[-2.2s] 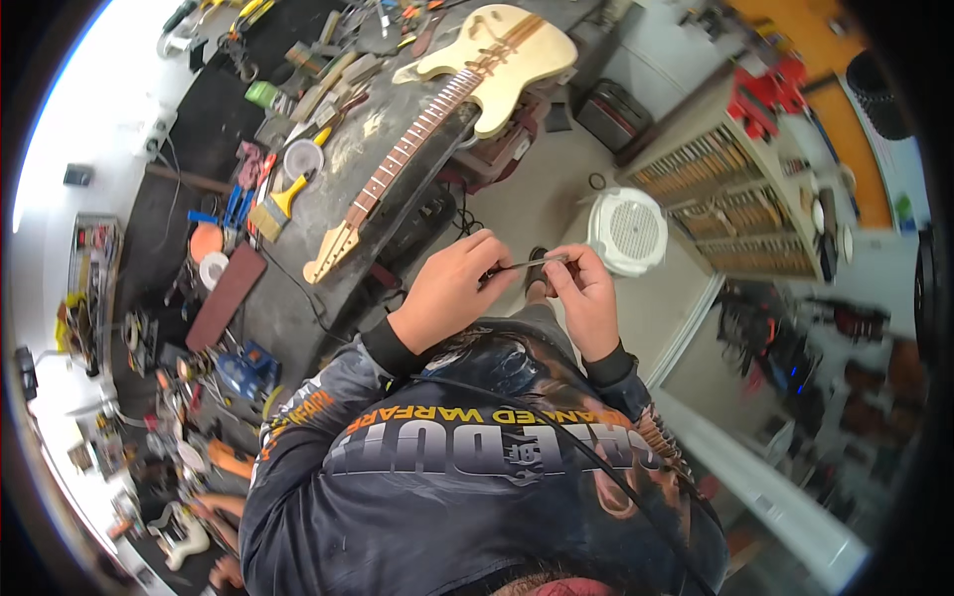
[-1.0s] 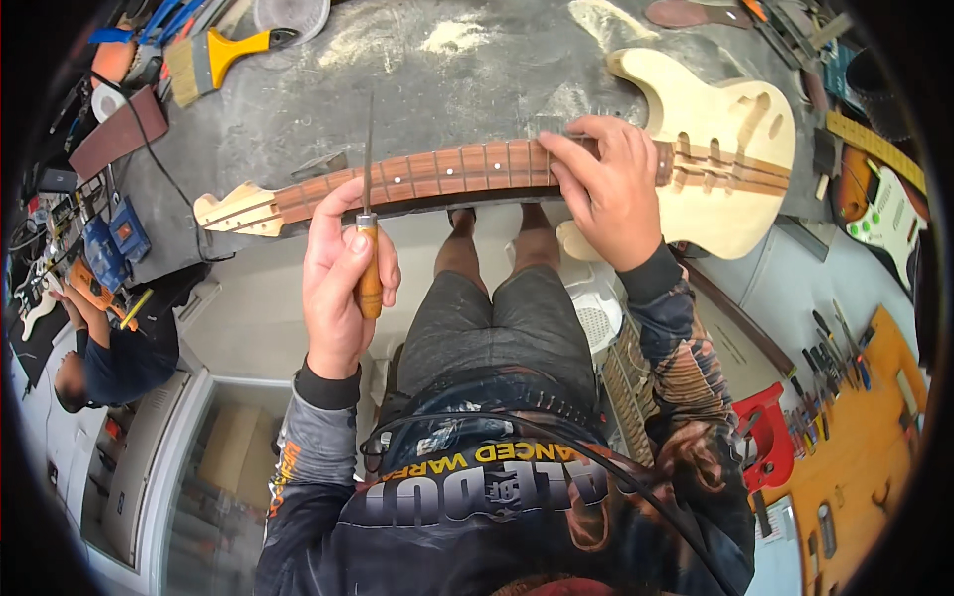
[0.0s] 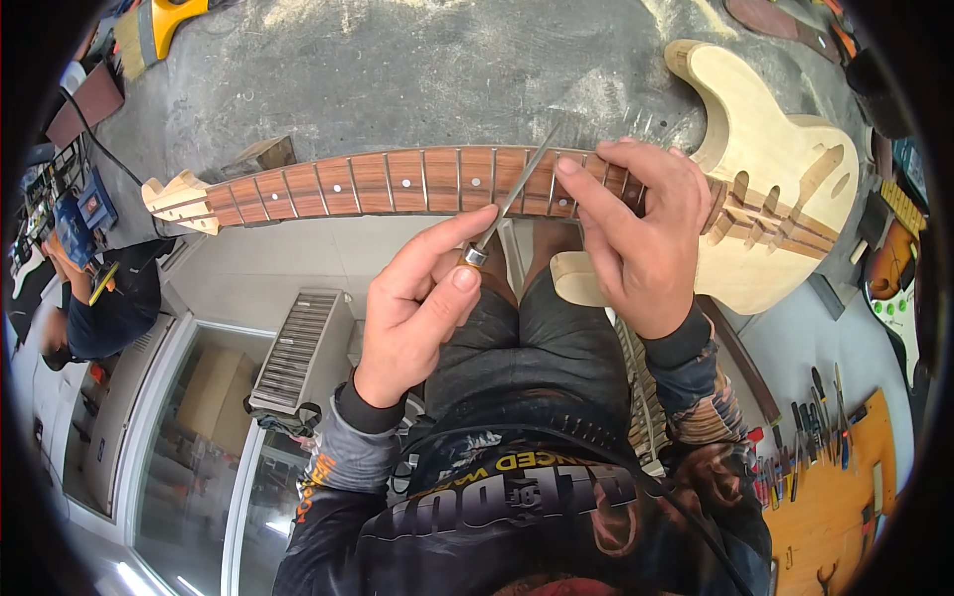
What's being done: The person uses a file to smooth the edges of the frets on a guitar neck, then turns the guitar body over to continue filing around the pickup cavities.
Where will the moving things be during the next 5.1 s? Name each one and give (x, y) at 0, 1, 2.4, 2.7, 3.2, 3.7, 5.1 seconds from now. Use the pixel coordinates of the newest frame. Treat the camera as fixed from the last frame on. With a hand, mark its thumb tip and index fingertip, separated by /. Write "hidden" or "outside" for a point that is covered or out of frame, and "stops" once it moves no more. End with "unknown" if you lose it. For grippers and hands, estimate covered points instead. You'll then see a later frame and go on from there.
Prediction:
metal file with wooden handle: (495, 222) (513, 216) (535, 233) (563, 198) (516, 237) (578, 248) (557, 194)
left hand: (475, 271)/(482, 208) (481, 259)/(499, 201) (506, 274)/(520, 223) (503, 255)/(538, 203) (504, 270)/(515, 206) (569, 285)/(581, 214) (613, 260)/(597, 242)
right hand: (599, 214)/(564, 166) (604, 217)/(579, 167) (615, 224)/(599, 175) (611, 227)/(598, 179) (613, 222)/(596, 164) (625, 184)/(626, 150) (597, 172)/(575, 121)

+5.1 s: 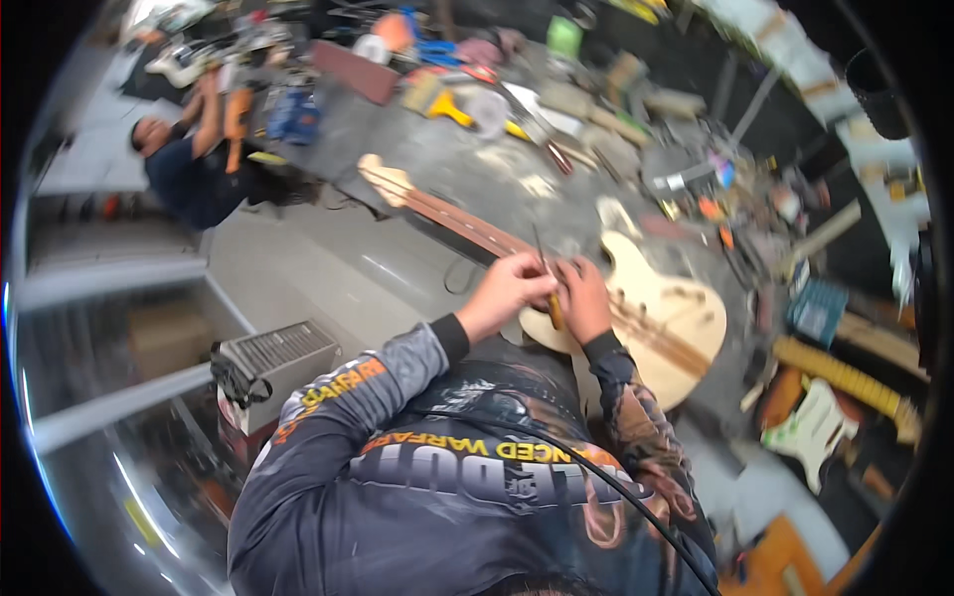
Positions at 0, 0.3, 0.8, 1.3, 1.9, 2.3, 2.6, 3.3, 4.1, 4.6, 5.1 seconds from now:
metal file with wooden handle: (546, 274) (575, 289) (589, 318) (584, 319) (577, 313) (578, 313) (576, 314) (576, 314) (512, 257) (534, 287) (535, 290)
left hand: (555, 279)/(552, 280) (585, 295)/(578, 296) (544, 236)/(545, 236) (547, 259)/(556, 255) (546, 254)/(558, 249) (545, 250)/(558, 243) (546, 250)/(559, 242) (543, 248)/(561, 237) (512, 265)/(526, 272) (518, 290)/(530, 285) (519, 299)/(532, 289)
right hand: (565, 288)/(564, 261) (593, 312)/(593, 293) (589, 340)/(592, 323) (587, 343)/(589, 322) (578, 336)/(581, 310) (578, 338)/(581, 317) (576, 339)/(583, 311) (576, 339)/(580, 306) (538, 317)/(551, 283) (568, 312)/(570, 282) (567, 312)/(567, 280)

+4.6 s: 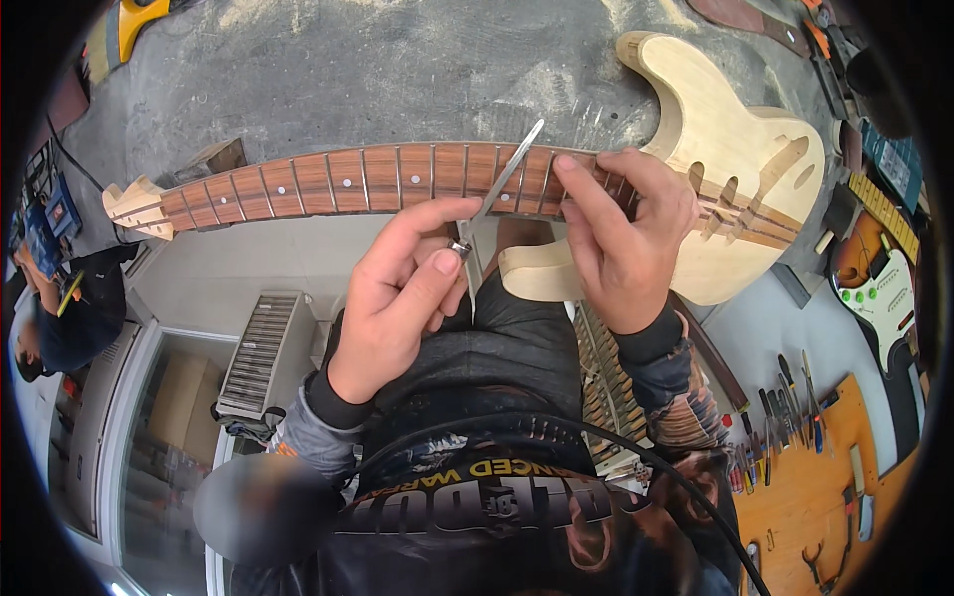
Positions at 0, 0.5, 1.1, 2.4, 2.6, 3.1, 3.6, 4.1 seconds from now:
metal file with wooden handle: (483, 213) (489, 219) (498, 228) (520, 200) (508, 223) (540, 217) (622, 219) (616, 218)
left hand: (451, 250)/(470, 206) (464, 265)/(481, 217) (463, 263)/(488, 222) (492, 248)/(512, 188) (484, 260)/(504, 209) (563, 260)/(563, 210) (537, 77)/(528, 54) (489, 83)/(489, 59)

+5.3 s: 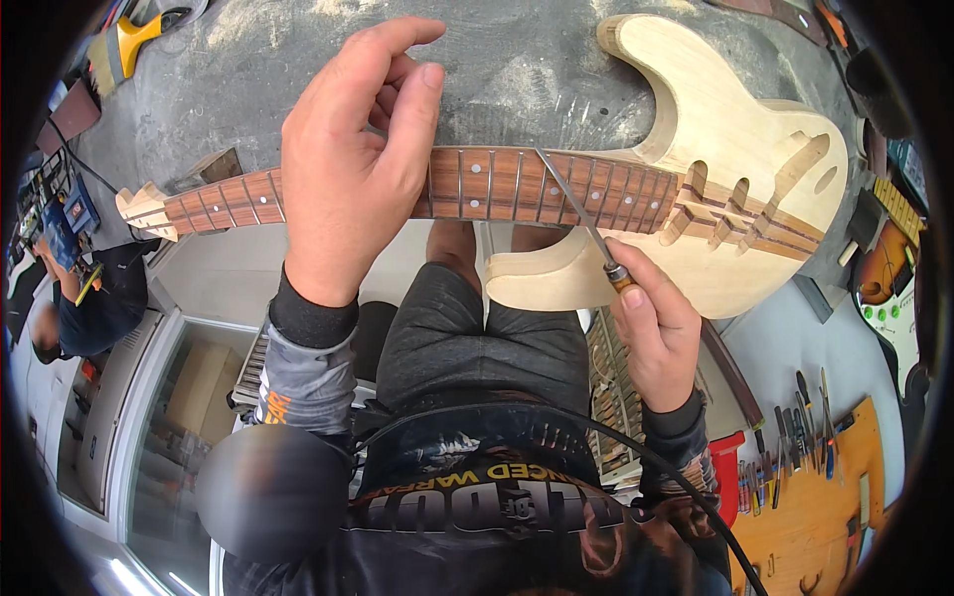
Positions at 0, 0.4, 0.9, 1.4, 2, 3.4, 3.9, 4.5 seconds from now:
metal file with wooden handle: (599, 241) (598, 231) (620, 230) (588, 190) (602, 199) (505, 235) (506, 223) (500, 194)
left hand: (433, 72)/(434, 32) (435, 73)/(438, 33) (431, 74)/(434, 35) (434, 72)/(437, 34) (429, 72)/(432, 33) (469, 288)/(483, 230) (451, 276)/(488, 226) (474, 254)/(492, 192)
right hand: (624, 289)/(608, 250) (616, 279)/(615, 226) (642, 280)/(631, 237) (637, 266)/(616, 201) (629, 262)/(617, 195) (590, 234)/(567, 177) unknown

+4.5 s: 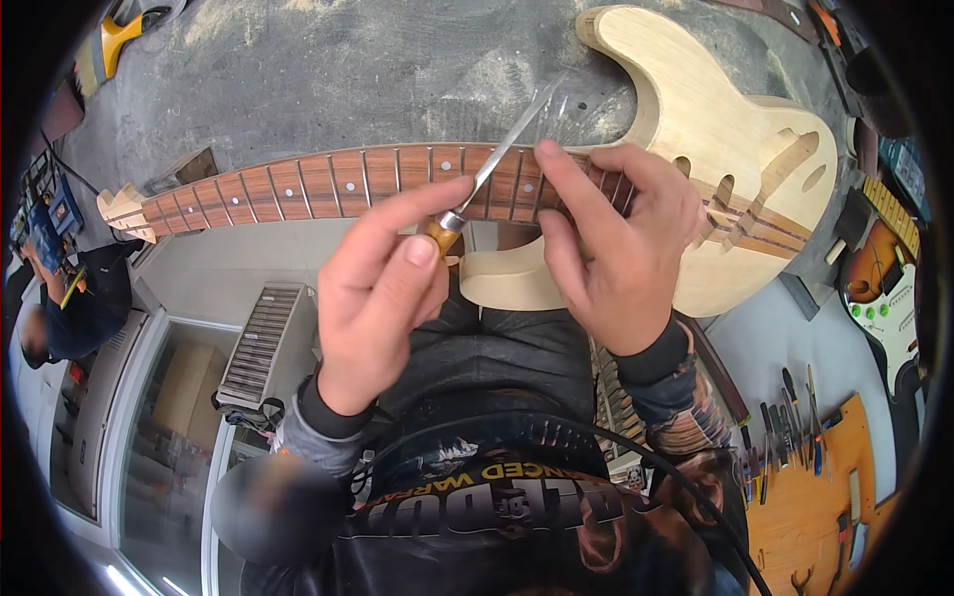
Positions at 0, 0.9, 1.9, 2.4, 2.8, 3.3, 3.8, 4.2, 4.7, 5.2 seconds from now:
metal file with wooden handle: (473, 192) (530, 192) (521, 251) (631, 219) (621, 229) (614, 220) (623, 233) (597, 187) (596, 194) (490, 228)
left hand: (445, 255)/(465, 190) (485, 251)/(515, 201) (523, 305)/(522, 250) (529, 74)/(527, 22) (489, 69)/(495, 27) (467, 60)/(460, 11) (468, 63)/(466, 11) (467, 63)/(468, 6) (465, 58)/outside (500, 286)/(509, 241)
right hand: (577, 221)/(557, 156) (599, 239)/(575, 174) (545, 322)/(540, 252) (650, 272)/(637, 220) (648, 276)/(626, 234) (642, 261)/(620, 218) (654, 269)/(627, 237) (630, 238)/(614, 201) (620, 247)/(616, 199) (516, 308)/(539, 248)

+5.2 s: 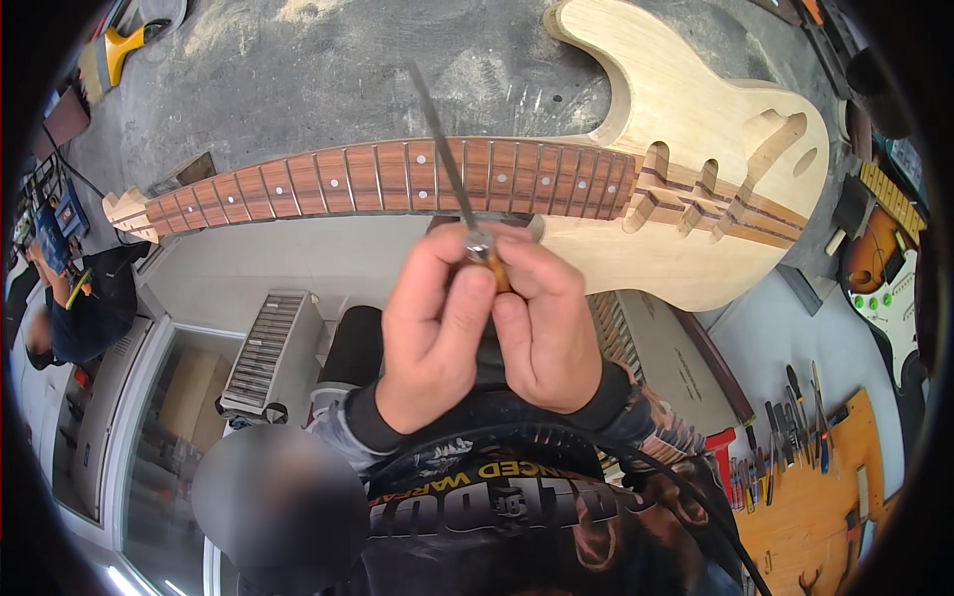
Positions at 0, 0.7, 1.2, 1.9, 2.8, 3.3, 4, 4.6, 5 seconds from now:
metal file with wooden handle: (470, 219) (484, 230) (482, 210) (499, 211) (494, 196) (594, 208) (617, 209) (622, 227) (618, 213)
left hand: (480, 275)/(488, 231) (438, 268)/(467, 230) (450, 245)/(473, 202) (470, 258)/(489, 210) (455, 243)/(476, 188) (559, 207)/(565, 166) (450, 83)/(438, 32) (453, 87)/(453, 33) (455, 88)/(466, 40)
right hand: (499, 299)/(517, 237) (573, 222)/(562, 166) (572, 216)/(566, 162) (567, 220)/(563, 163) (571, 218)/(566, 162) (616, 271)/(617, 195) (650, 254)/(628, 211) (650, 264)/(624, 231) (636, 255)/(628, 211)

